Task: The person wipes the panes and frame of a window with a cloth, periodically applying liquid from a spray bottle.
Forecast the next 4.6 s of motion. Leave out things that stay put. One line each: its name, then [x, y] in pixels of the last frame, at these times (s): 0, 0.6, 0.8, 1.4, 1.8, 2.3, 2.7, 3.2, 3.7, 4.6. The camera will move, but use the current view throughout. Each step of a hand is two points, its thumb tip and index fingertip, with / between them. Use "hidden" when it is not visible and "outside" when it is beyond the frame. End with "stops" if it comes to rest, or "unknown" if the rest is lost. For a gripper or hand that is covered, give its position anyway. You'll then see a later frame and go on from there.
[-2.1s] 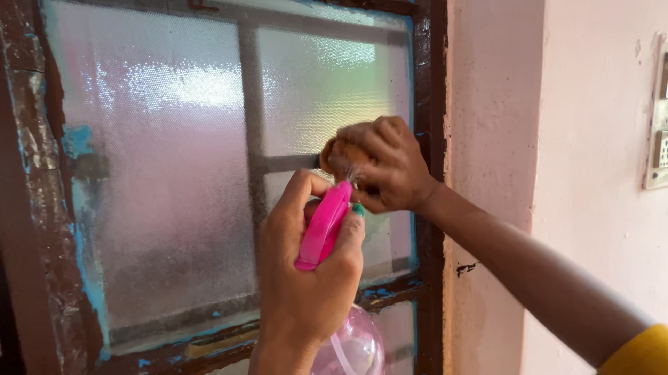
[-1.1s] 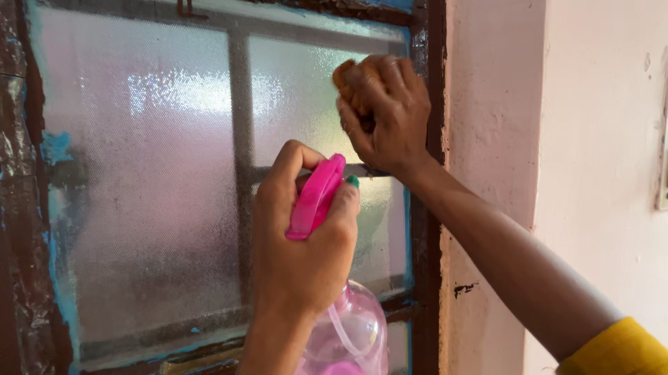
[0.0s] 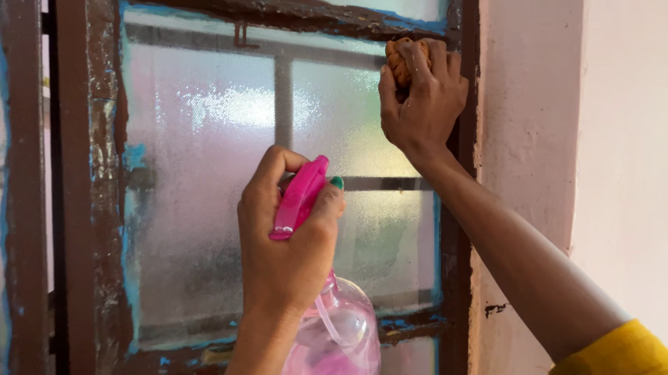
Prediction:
pink spray bottle: [322, 276] [253, 280] [225, 283] [150, 286] [112, 288] [38, 308] [5, 328] outside [10, 359] [121, 339]
orange-brown cloth: [407, 65] [308, 84] [272, 105] [241, 47] [180, 49] [139, 50] [102, 29] [110, 69] [128, 104] [201, 179]
left hand: [332, 191]/[320, 193] [263, 186]/[252, 186] [235, 187]/[227, 187] [160, 190]/[145, 193] [120, 189]/[105, 192] [64, 201]/[38, 196] [48, 221]/[12, 216] [33, 242]/outside [56, 255]/[34, 247] [160, 250]/[140, 246]
right hand: [386, 71]/[401, 46] [295, 99]/[290, 81] [261, 128]/[255, 108] [219, 58]/[226, 33] [161, 63]/[164, 30] [125, 68]/[128, 37] [96, 54]/[85, 21] [104, 92]/[89, 67] [118, 128]/[102, 104] [201, 210]/[185, 194]

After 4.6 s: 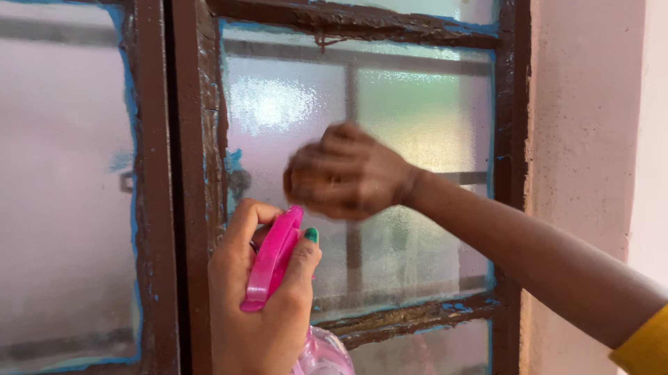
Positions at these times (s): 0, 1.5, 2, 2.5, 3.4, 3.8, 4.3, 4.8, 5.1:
pink spray bottle: [294, 312] [399, 300] [426, 299] [441, 305] [442, 315] [416, 321] [379, 322] [335, 332] [306, 335]
orange-brown cloth: [311, 179] [393, 179] [430, 146] [459, 148] [435, 203] [399, 209] [364, 208] [326, 215] [297, 207]
left hand: [310, 241]/[296, 237] [404, 227]/[389, 224] [435, 226]/[421, 225] [449, 234]/[437, 234] [452, 247]/[441, 246] [422, 249]/[409, 249] [385, 252]/[373, 247] [341, 262]/[328, 258] [314, 262]/[299, 263]
right hand: [311, 206]/[299, 193] [383, 206]/[378, 186] [415, 161]/[416, 148] [438, 156]/[449, 137] [425, 229]/[422, 210] [394, 239]/[391, 222] [361, 237]/[358, 221] [321, 248]/[313, 227] [303, 235]/[285, 216]

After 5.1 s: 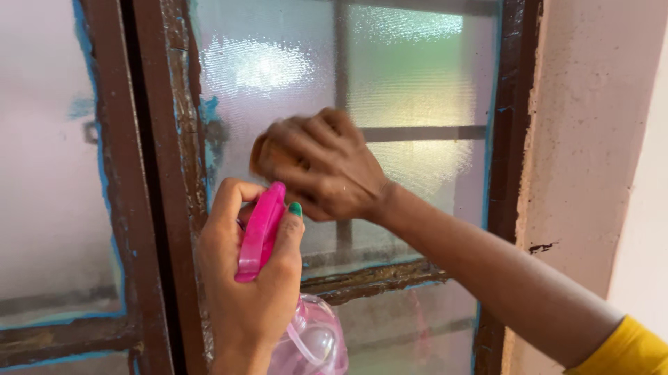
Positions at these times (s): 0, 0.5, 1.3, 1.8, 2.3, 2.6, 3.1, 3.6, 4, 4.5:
pink spray bottle: [284, 288] [229, 306] [196, 319] [227, 309] [260, 306] [285, 305] [328, 298] [369, 294] [395, 296] [433, 299]
orange-brown cloth: [278, 159] [233, 170] [209, 146] [231, 153] [283, 136] [314, 157] [350, 147] [391, 135] [403, 154] [442, 140]
left hand: [293, 214]/[277, 214] [238, 231]/[219, 229] [210, 240]/[186, 233] [238, 232]/[219, 228] [276, 234]/[259, 231] [298, 234]/[281, 229] [339, 229]/[322, 229] [381, 226]/[366, 223] [405, 225]/[390, 226] [445, 234]/[433, 233]
right hand: [286, 189]/[265, 168] [237, 208]/[227, 188] [211, 182]/[200, 157] [225, 186]/[221, 160] [275, 166]/[269, 142] [308, 184]/[297, 168] [336, 171]/[337, 152] [372, 156]/[376, 132] [389, 176]/[387, 158] [419, 155]/[427, 134]

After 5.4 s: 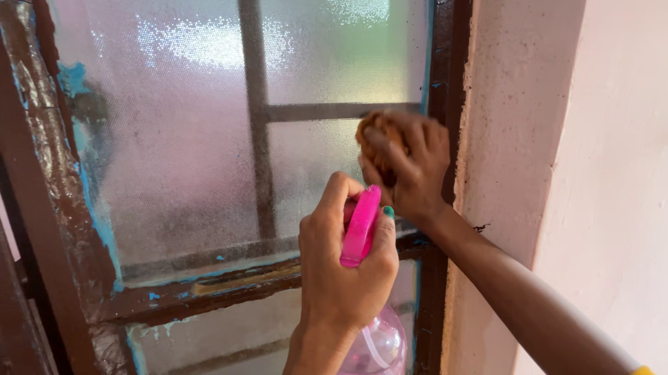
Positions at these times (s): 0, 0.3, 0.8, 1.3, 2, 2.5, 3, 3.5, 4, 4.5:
pink spray bottle: [367, 286] [362, 295] [331, 305] [297, 305] [203, 320] [130, 337] [64, 371] outside outside outside
orange-brown cloth: [382, 140] [376, 156] [361, 145] [309, 152] [199, 146] [125, 154] [110, 198] [118, 226] [145, 214] [227, 242]
left hand: [380, 213]/[368, 210] [377, 222]/[363, 222] [345, 228]/[328, 229] [309, 226]/[291, 229] [217, 234]/[197, 233] [151, 246]/[126, 245] [93, 269]/[64, 263] [60, 284]/[26, 283] [79, 290]/[43, 297] [164, 282]/[135, 286]
right hand: [362, 157]/[369, 132] [356, 170]/[360, 148] [340, 161]/[349, 136] [289, 173]/[289, 154] [187, 172]/[176, 149] [118, 190]/[105, 165] [104, 277]/[75, 226] [138, 276]/[110, 257] [149, 253]/[123, 229] [207, 285]/[203, 257]

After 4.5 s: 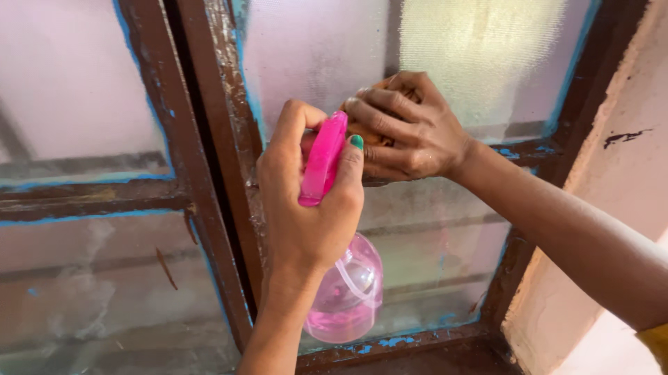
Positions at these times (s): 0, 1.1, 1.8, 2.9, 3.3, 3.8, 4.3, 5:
pink spray bottle: [336, 231] [438, 223] [471, 220] [367, 208] [326, 214] [284, 198] [247, 154] [226, 91]
orange-brown cloth: [371, 123] [509, 70] [551, 54] [369, 34] [315, 20] [274, 14] outside outside
left hand: [353, 140]/[334, 139] [462, 146]/[448, 143] [500, 139]/[488, 135] [383, 120]/[368, 118] [336, 120]/[318, 117] [288, 98]/[269, 91] [248, 33]/[222, 29] outside
right hand: [348, 164]/[349, 136] [485, 77]/[495, 57] [529, 57]/[537, 37] [351, 71]/[354, 46] [304, 63]/[305, 36] [262, 76]/[256, 29] [267, 54]/[253, 17] outside

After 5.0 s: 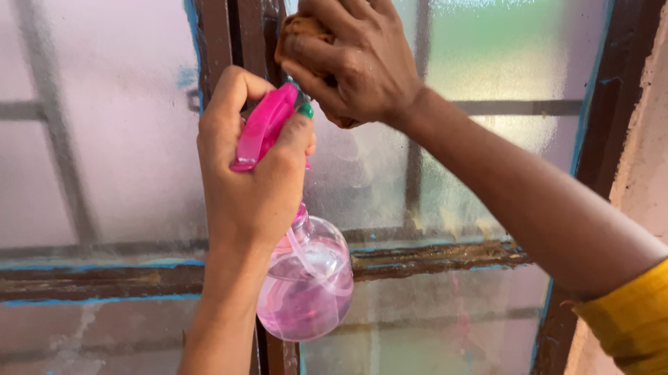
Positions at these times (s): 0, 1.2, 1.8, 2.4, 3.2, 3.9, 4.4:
pink spray bottle: [292, 217] [283, 172] [273, 174] [302, 173] [379, 176] [430, 168] [449, 168]
orange-brown cloth: [306, 46] outside outside outside [404, 35] [440, 39] [469, 38]
left hand: [299, 114]/[281, 119] [288, 54]/[268, 64] [284, 57]/[265, 65] [317, 69]/[294, 76] [403, 68]/[382, 77] [452, 65]/[437, 71] [466, 71]/[454, 74]
right hand: [297, 84]/[294, 65] [289, 23]/[290, 6] outside outside [391, 77]/[386, 51] [425, 81]/[424, 58] [454, 70]/[445, 50]

